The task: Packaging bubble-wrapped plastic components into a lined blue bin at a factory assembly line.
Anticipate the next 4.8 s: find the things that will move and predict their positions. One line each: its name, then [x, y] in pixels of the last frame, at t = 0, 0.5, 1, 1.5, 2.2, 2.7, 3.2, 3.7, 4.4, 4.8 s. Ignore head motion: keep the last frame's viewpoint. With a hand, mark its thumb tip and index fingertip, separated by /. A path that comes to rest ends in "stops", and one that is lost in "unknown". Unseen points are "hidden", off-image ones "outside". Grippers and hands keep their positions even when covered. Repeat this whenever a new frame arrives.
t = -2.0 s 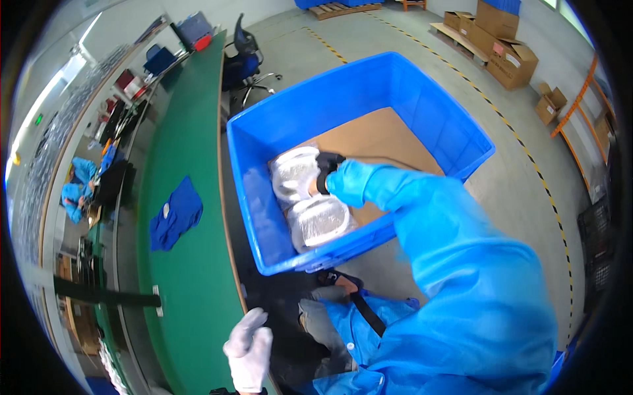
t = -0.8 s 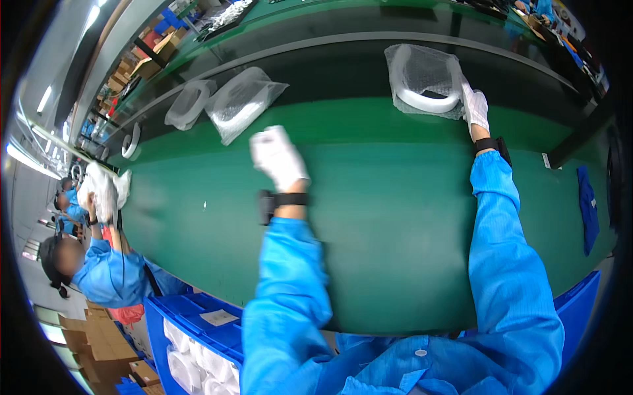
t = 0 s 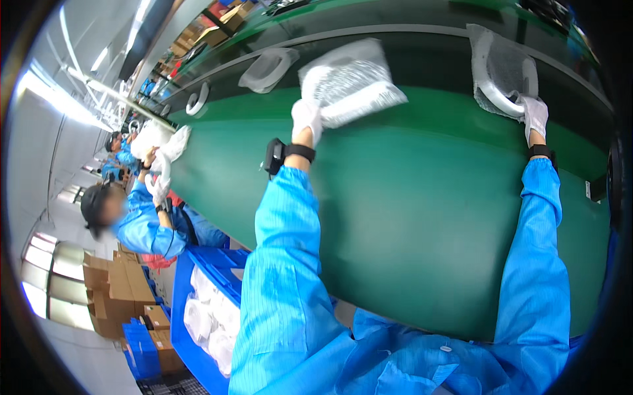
bubble-wrapped white U-shaped component: [502, 74] [499, 215] [481, 257] [485, 263] [476, 259] [469, 248] [527, 318] hidden outside outside
bubble-wrapped white U-shaped component: [348, 84] [423, 231] [435, 246] [445, 263] [438, 247] [433, 233] [531, 284] hidden outside [484, 394]
left hand: [325, 101]/[324, 107] [400, 195]/[400, 180] [425, 195]/[437, 181] [462, 237]/[461, 190] [428, 259]/[398, 240] [430, 231]/[402, 207] [502, 311]/[514, 253] unknown
right hand: [525, 101]/[528, 106] [540, 217]/[538, 204] [518, 257]/[530, 238] [505, 265]/[523, 233] [495, 248]/[517, 236] [485, 254]/[510, 229] [524, 339]/[560, 307] unknown

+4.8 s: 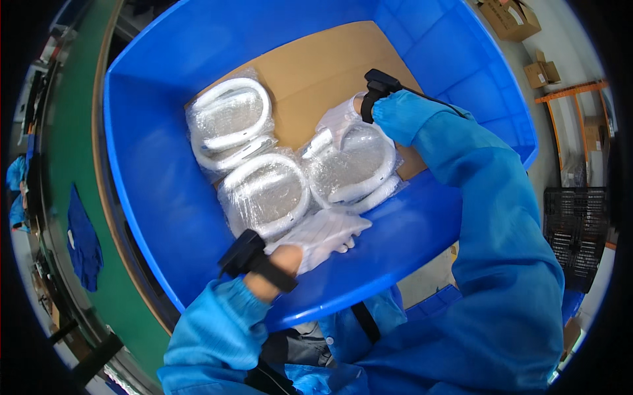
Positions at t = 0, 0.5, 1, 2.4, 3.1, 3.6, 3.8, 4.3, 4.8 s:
bubble-wrapped white U-shaped component: [351, 163] [346, 170] [323, 139] hidden hidden hidden hidden [344, 153] [344, 153]
bubble-wrapped white U-shaped component: [351, 181] [349, 192] [323, 157] hidden hidden hidden hidden [346, 172] [346, 172]
bubble-wrapped white U-shaped component: hidden hidden hidden outside outside outside [211, 393] stops
left hand: [362, 231]/[360, 232] outside outside outside outside outside outside outside outside
right hand: [345, 156]/[321, 138] [345, 152]/[319, 115] [343, 148]/[326, 123] outside [159, 392]/[155, 385] outside/[196, 391] outside/[197, 392] outside/[186, 394] outside/[189, 394]

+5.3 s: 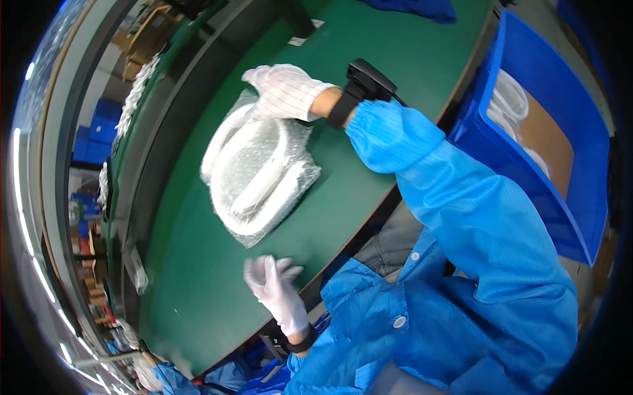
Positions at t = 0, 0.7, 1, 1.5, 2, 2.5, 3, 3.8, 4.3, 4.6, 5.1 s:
bubble-wrapped white U-shaped component: [249, 163] [249, 168] [296, 142] [593, 126] [578, 137] [554, 142] [546, 138] [554, 143] [553, 81] stops
bubble-wrapped white U-shaped component: [265, 186] [248, 181] [263, 152] [523, 90] [579, 135] [548, 142] [547, 139] [582, 74] [548, 92] stops
left hand: [267, 262]/[256, 257] [255, 213]/[234, 196] [258, 183]/[261, 167] [562, 106]/[581, 87] [564, 121]/[564, 130] [546, 140]/[542, 150] [554, 159]/[548, 165] outside [137, 71]/[143, 64] [199, 8]/[196, 32] [177, 38]/[176, 44]
right hand: [249, 119]/[253, 81] [246, 151]/[258, 131] [301, 113]/[303, 98] [608, 149]/[604, 133] [589, 146]/[588, 134] [564, 142]/[559, 137] [561, 126]/[556, 123] [551, 126]/[550, 122] unknown

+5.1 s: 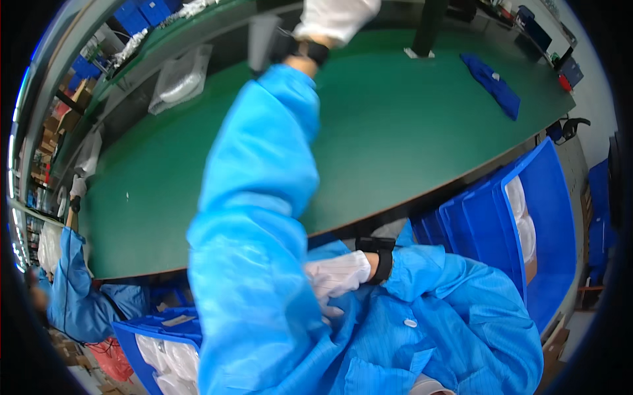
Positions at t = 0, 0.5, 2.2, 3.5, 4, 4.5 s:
bubble-wrapped white U-shaped component: [180, 79] [180, 79] [180, 79] [290, 41] [282, 36] [423, 56]
left hand: outside outside [312, 112]/[302, 123] [244, 69]/[244, 75] [263, 72]/[250, 71] [358, 101]/[343, 86]
right hand: [321, 308]/[317, 308] [269, 315]/[274, 313] [303, 221]/[318, 210] [292, 55]/[302, 38] [294, 52]/[292, 58] [411, 96]/[403, 99]

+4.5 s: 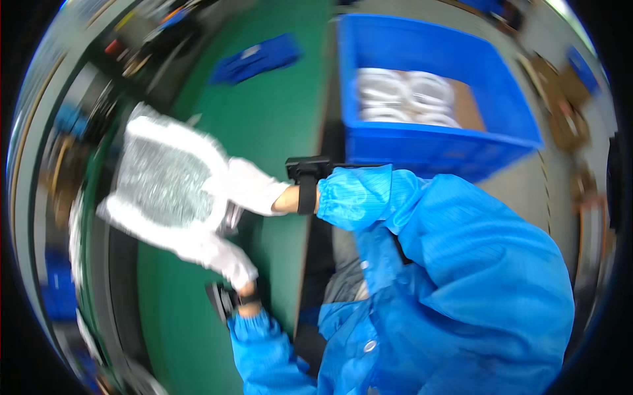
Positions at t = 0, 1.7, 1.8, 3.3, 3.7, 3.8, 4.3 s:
bubble-wrapped white U-shaped component: [166, 180] [464, 100] [463, 98] hidden hidden hidden hidden
bubble-wrapped white U-shaped component: outside outside outside outside [139, 327] [141, 312] [123, 244]
left hand: [201, 231]/[184, 230] [311, 131]/[299, 94] [309, 133]/[296, 96] [141, 365]/[146, 368] [146, 347]/[152, 347] [147, 342]/[151, 342] [165, 288]/[157, 283]
right hand: [213, 185]/[216, 189] [474, 114]/[474, 119] [468, 107]/[470, 116] [191, 271]/[193, 267] [192, 274]/[195, 270] [191, 275]/[193, 269] [170, 289]/[172, 256]

